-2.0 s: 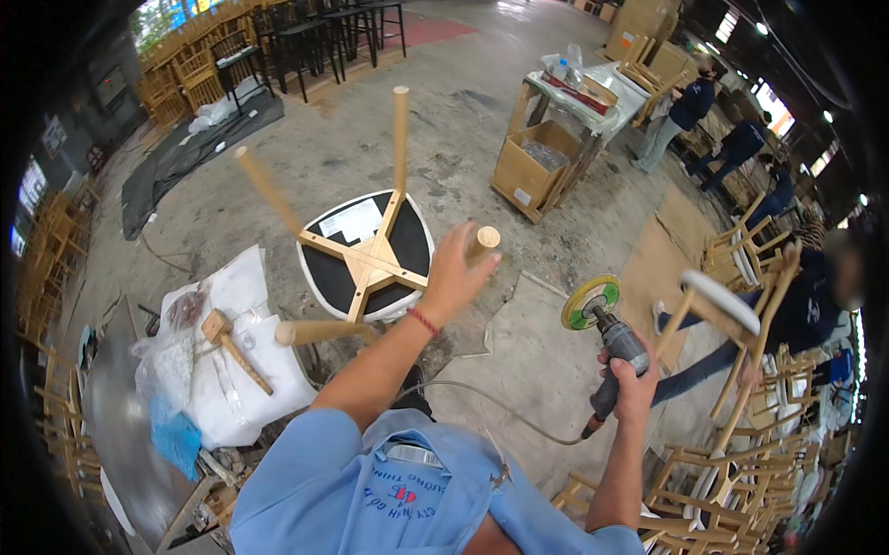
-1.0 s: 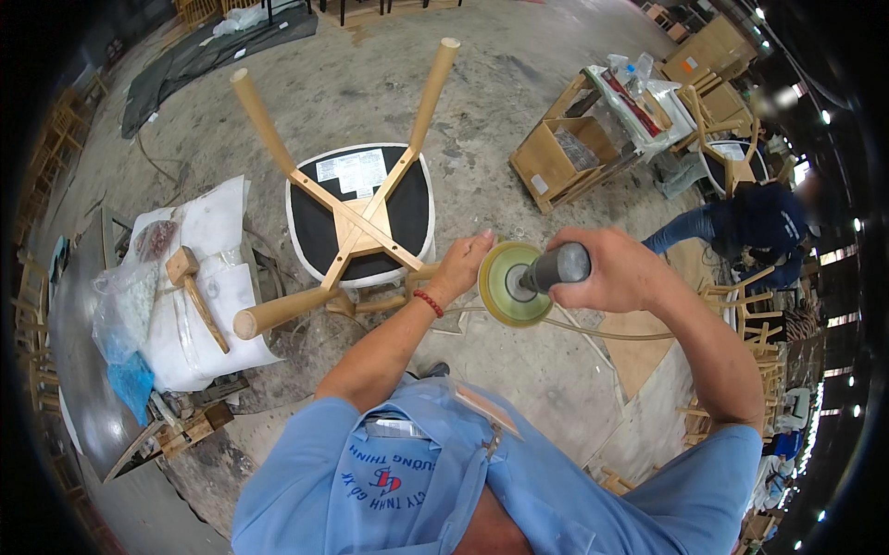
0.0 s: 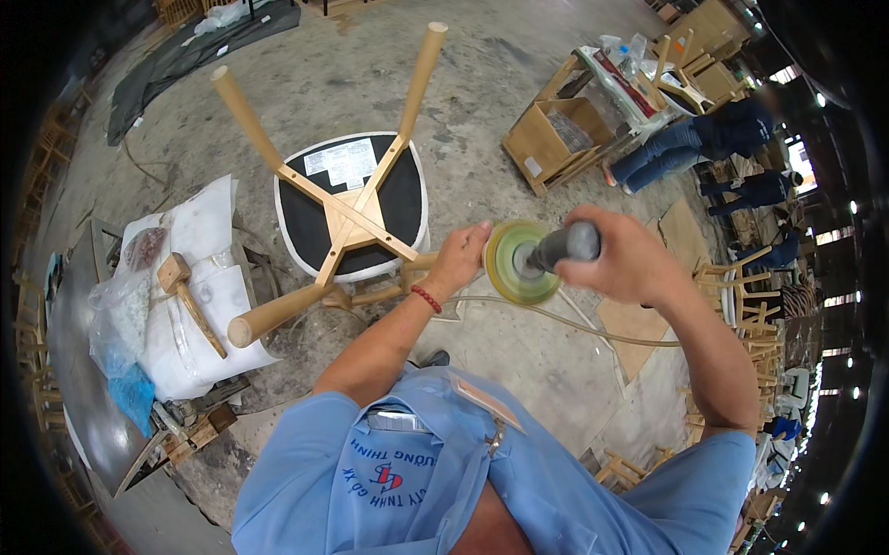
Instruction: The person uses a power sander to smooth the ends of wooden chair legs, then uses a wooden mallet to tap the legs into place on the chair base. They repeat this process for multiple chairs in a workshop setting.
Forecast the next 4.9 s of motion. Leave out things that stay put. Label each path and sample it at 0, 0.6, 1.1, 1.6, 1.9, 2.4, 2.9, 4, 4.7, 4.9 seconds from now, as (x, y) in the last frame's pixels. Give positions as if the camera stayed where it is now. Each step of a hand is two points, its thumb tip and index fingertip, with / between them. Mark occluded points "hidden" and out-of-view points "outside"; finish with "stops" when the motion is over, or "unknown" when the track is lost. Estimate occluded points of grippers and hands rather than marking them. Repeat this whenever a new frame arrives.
grey power sander with yellow disc: (550, 251) (550, 253) (577, 248) (539, 290) (572, 192) (654, 220) (556, 59) (507, 10) (220, 52) (246, 34)
left hand: (487, 225)/(491, 248) (491, 225)/(497, 248) (495, 228)/(498, 251) (495, 230)/(503, 256) (492, 233)/(500, 250) (505, 273)/(511, 255) (443, 160)/(442, 165) (453, 70)/(447, 62) (260, 94)/(245, 88) (258, 99)/(247, 94)
right hand: (568, 270)/(573, 234) (579, 280)/(565, 232) (595, 244)/(592, 233) (555, 326)/(563, 276) (578, 198)/(585, 175) (664, 227)/(666, 214) (566, 58)/(572, 53) (501, 0)/outside (216, 45)/(227, 33) (236, 28)/(247, 16)

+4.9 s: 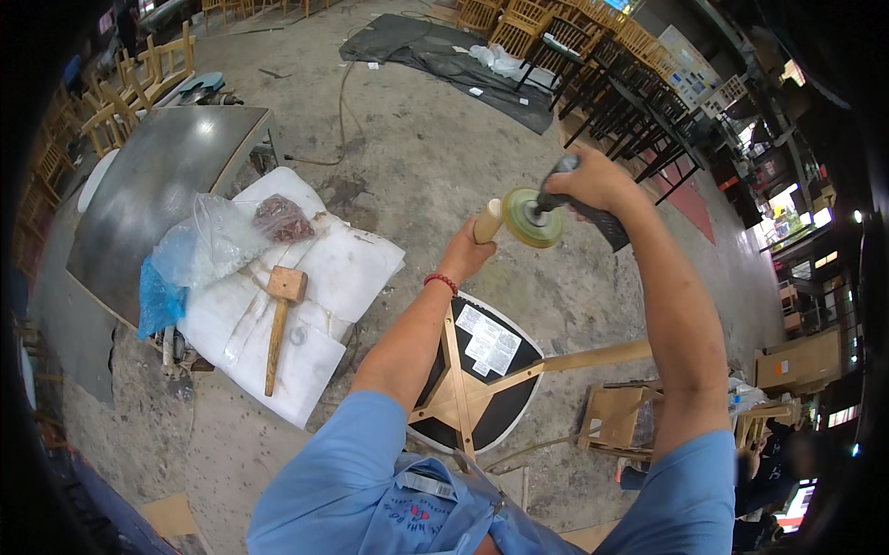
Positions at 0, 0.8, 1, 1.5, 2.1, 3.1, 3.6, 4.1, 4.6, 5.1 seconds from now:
grey power sander with yellow disc: (551, 198) (670, 299) (708, 461) outside (358, 527) (381, 529) (355, 516) (393, 531) (423, 554) (214, 361)
left hand: (494, 243)/(489, 223) (482, 254)/(476, 229) (421, 270)/(424, 253) (368, 459)/(380, 433) (380, 475)/(389, 458) (383, 482)/(390, 458) (381, 479)/(389, 455) (384, 480)/(391, 457) (293, 541)/(327, 508) (203, 429)/(230, 405)
right hand: (554, 186)/(566, 175) (680, 307)/(683, 301) (715, 486)/(724, 474) outside outside/(385, 535) (355, 554)/(395, 537) (326, 546)/(369, 518) outside/(412, 538) outside (211, 347)/(202, 326)

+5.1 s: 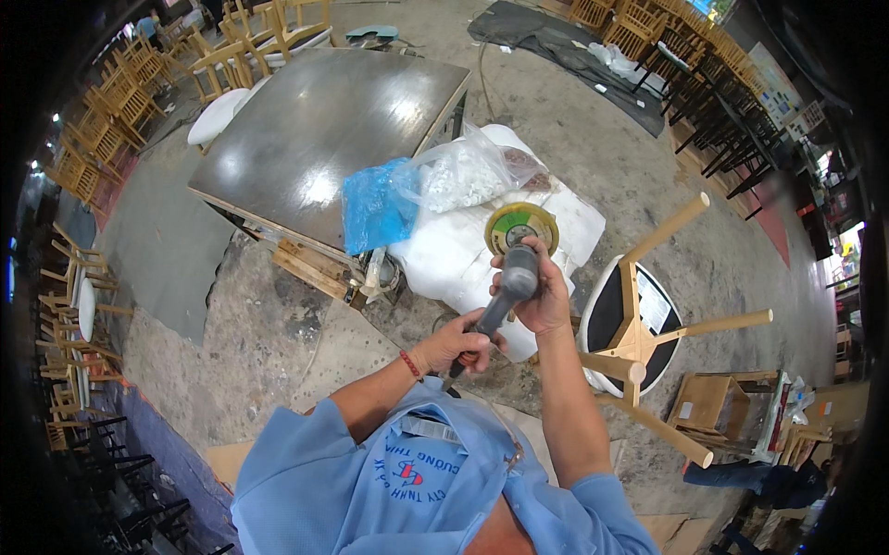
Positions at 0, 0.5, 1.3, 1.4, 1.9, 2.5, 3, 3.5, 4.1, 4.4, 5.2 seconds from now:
grey power sander with yellow disc: (517, 273) (517, 262) (513, 207) stops
wooden mallet: (529, 249) (529, 249) (535, 302) (524, 285) (515, 268) stops
small translucent plastic bottle: hidden hidden hidden hidden (379, 269) (376, 270) (366, 278) (377, 289) (579, 349) (637, 426) (658, 378)
left hand: (490, 343)/(501, 323) (484, 322)/(488, 300) (488, 218)/(487, 226) (482, 221)/(479, 217) (384, 282)/(367, 277) (372, 272)/(368, 259) (365, 280)/(354, 278) (366, 296)/(376, 291) (550, 367)/(571, 350) (596, 393)/(608, 371) (617, 389)/(630, 363)
right hand: (548, 254)/(524, 237) (520, 283)/(531, 272) (522, 342)/(528, 341) (516, 325)/(523, 324) (516, 318)/(534, 301) (540, 401)/(550, 390) (545, 386)/(553, 375) (523, 365)/(526, 352) (578, 384)/(570, 351) (616, 420)/(646, 402) (644, 379)/(660, 367)

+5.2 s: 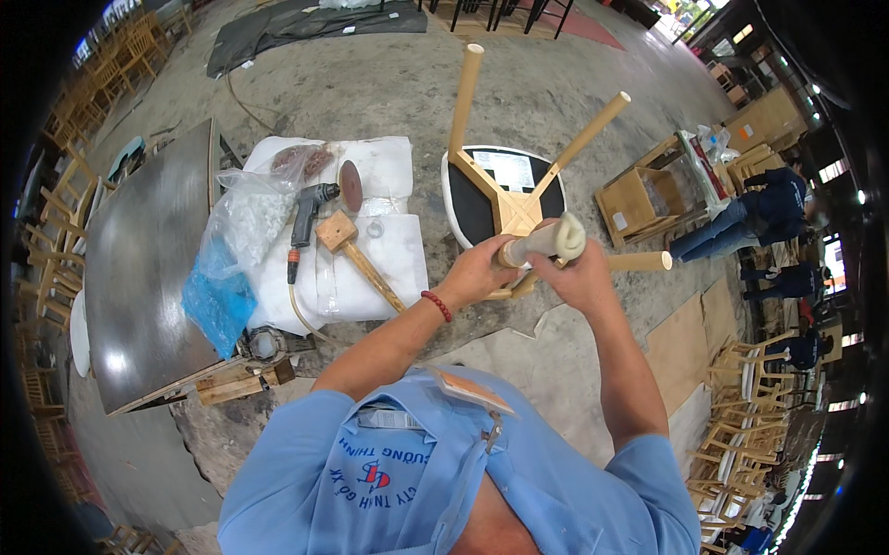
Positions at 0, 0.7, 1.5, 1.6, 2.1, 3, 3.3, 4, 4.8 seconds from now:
small translucent plastic bottle: (546, 243) (548, 251) (684, 252) (682, 250) (688, 272) (691, 249) (677, 148) (643, 89) (623, 63)
left hand: (521, 276)/(516, 244) (522, 274)/(512, 243) (512, 265)/(500, 249) (510, 262)/(500, 245) (514, 271)/(508, 250) (510, 282)/(501, 257) (508, 289)/(500, 262) (495, 297)/(480, 276) (510, 287)/(495, 267)
right hand: (531, 255)/(540, 231) (536, 261)/(545, 239) (677, 252)/(681, 246) (675, 251)/(679, 245) (681, 266)/(683, 266) (674, 247)/(678, 243) (668, 150)/(670, 152) (632, 89)/(636, 91) (609, 65)/(613, 65)

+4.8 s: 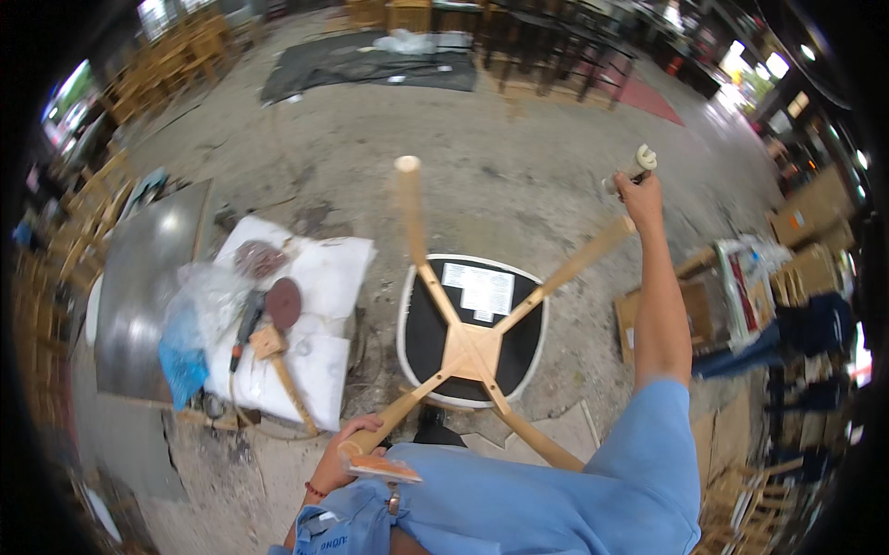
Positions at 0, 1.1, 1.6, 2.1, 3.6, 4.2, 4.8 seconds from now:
wooden mallet: (279, 365) (279, 365) (279, 365) (279, 365) (400, 475) (433, 493) (431, 518)
small translucent plastic bottle: (633, 169) (432, 126) (274, 385) (215, 405) hidden hidden hidden
left hand: (387, 453)/(377, 430) (380, 447)/(376, 421) (263, 385)/(283, 379) (222, 413)/(218, 416) (203, 277)/(209, 266) (204, 281)/(200, 276) (192, 290)/(194, 285)
right hand: (612, 173)/(621, 172) (415, 146)/(425, 125) (282, 369)/(253, 368) (309, 369)/(321, 353) (403, 501)/(417, 492) (438, 521)/(450, 511) (425, 538)/(428, 537)

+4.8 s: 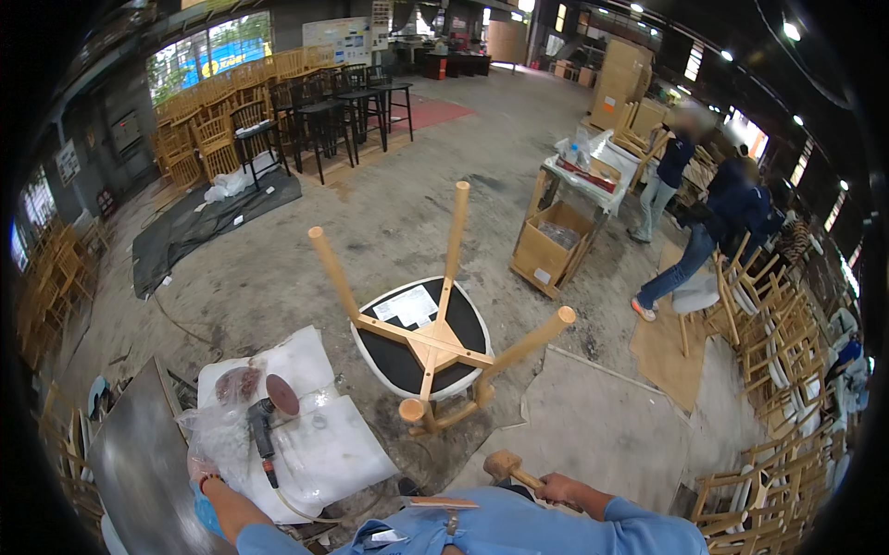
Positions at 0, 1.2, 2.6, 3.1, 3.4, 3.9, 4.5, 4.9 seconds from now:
wooden mallet: (520, 475) (601, 395) (634, 331) (620, 312) (617, 309) (720, 221) (645, 277) (553, 234)
left hand: (196, 446)/(195, 444) (585, 412)/(587, 416) (552, 307)/(548, 308) (552, 312)/(550, 309) (549, 313)/(545, 308) (546, 331)/(526, 321) (507, 331)/(502, 331) (530, 280)/(528, 274)
right hand: (533, 495)/(535, 495) (591, 418)/(590, 410) (626, 383)/(617, 372) (634, 353)/(627, 334) (636, 337)/(626, 318) (712, 273)/(703, 248) (648, 330)/(644, 320) (554, 296)/(554, 290)

